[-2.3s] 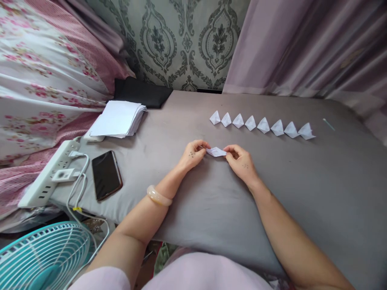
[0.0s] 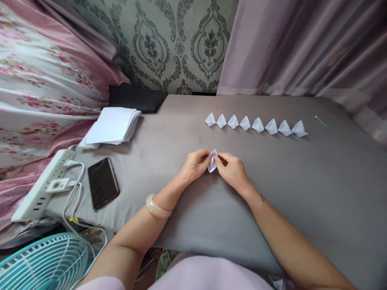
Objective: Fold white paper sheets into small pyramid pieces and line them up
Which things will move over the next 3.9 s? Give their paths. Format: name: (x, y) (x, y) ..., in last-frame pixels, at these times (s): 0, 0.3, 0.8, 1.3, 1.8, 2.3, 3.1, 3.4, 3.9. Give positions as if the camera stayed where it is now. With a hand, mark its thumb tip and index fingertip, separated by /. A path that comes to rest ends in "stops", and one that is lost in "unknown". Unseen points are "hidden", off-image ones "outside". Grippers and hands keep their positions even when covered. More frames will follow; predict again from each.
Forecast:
left hand: (212, 157)/(215, 156) (214, 157)/(216, 157) (211, 158)/(212, 161) (215, 161)/(216, 163) (210, 155)/(213, 159) (209, 157)/(212, 157) (214, 157)/(213, 165) (214, 159)/(217, 156) (214, 159)/(218, 156)
right hand: (216, 157)/(211, 156) (216, 158)/(212, 157) (216, 158)/(216, 165) (221, 153)/(216, 153) (213, 158)/(211, 158) stops

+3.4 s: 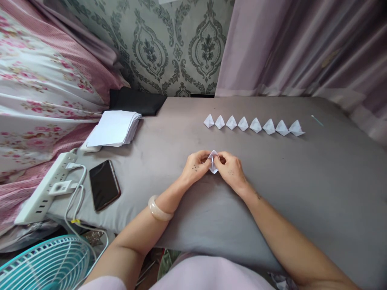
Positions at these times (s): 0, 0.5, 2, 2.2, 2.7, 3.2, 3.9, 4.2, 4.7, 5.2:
small folded white paper pyramid: (213, 162) (214, 165) (192, 149) (188, 145) (196, 121) stops
left hand: (213, 159)/(215, 156) (213, 159)/(216, 156) (188, 141)/(189, 143) (183, 138)/(184, 140) (181, 141)/(179, 140) (182, 142)/(180, 140) (183, 143)/(180, 140) (187, 144)/(186, 142) (200, 154)/(204, 155) (210, 162)/(210, 153)
right hand: (216, 157)/(213, 158) (216, 157)/(212, 158) (196, 157)/(192, 157) (193, 150)/(189, 150) (198, 131)/(196, 130) unknown

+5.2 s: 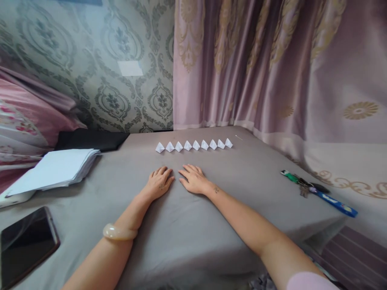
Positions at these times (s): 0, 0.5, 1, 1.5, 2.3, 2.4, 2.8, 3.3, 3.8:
left hand: (173, 177)/(172, 170) (170, 176)/(172, 170) (168, 175)/(172, 170) (166, 175)/(174, 170) (161, 175)/(167, 176) (161, 173)/(166, 174) (168, 169)/(164, 165) (169, 170)/(168, 163) (158, 171)/(162, 168)

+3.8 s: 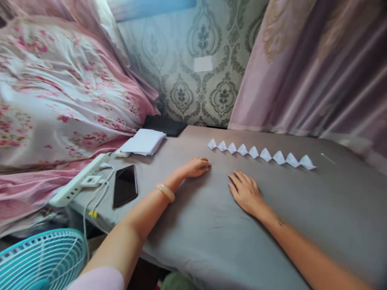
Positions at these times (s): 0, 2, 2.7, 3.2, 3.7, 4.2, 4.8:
white paper sheet: (143, 141) hidden (154, 119) (227, 157) (237, 158) (227, 187) (227, 186)
right hand: (231, 183)/(229, 175) (231, 183)/(229, 175) (231, 184)/(229, 176) (258, 165)/(241, 167) (248, 172)/(244, 169) (245, 188)/(236, 186) (248, 192)/(233, 188)

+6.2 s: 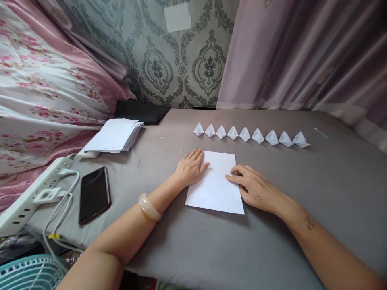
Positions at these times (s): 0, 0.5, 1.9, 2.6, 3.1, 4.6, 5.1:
white paper sheet: (215, 181) (214, 179) (216, 164) (217, 165) (217, 165) (223, 170) (223, 171)
left hand: (210, 165)/(205, 154) (196, 160)/(200, 154) (197, 171)/(212, 163) (206, 167)/(203, 155) (203, 166)/(200, 149) (215, 167)/(218, 166) (212, 161)/(215, 164)
right hand: (239, 183)/(225, 180) (236, 188)/(225, 181) (233, 175)/(225, 166) (233, 170)/(228, 161) (233, 166)/(235, 160) (229, 154)/(228, 155) (236, 149)/(238, 163)

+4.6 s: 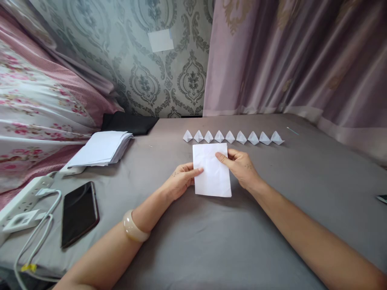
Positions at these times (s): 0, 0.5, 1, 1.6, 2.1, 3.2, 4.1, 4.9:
white paper sheet: (212, 169) (212, 170) (218, 163) (216, 158) (217, 161) (213, 171) (212, 167) (214, 172)
left hand: (204, 167)/(207, 166) (201, 162)/(205, 165) (207, 171)/(210, 174) (204, 167)/(205, 170) (206, 172)/(200, 180) (200, 183)/(194, 184) (220, 202)/(208, 185) (220, 202)/(208, 187)
right hand: (215, 154)/(215, 155) (220, 149)/(224, 162) (228, 146)/(227, 151) (221, 153)/(221, 152) (222, 155)/(222, 155) (220, 165)/(225, 154) (213, 184)/(199, 174) (216, 160)/(201, 155)

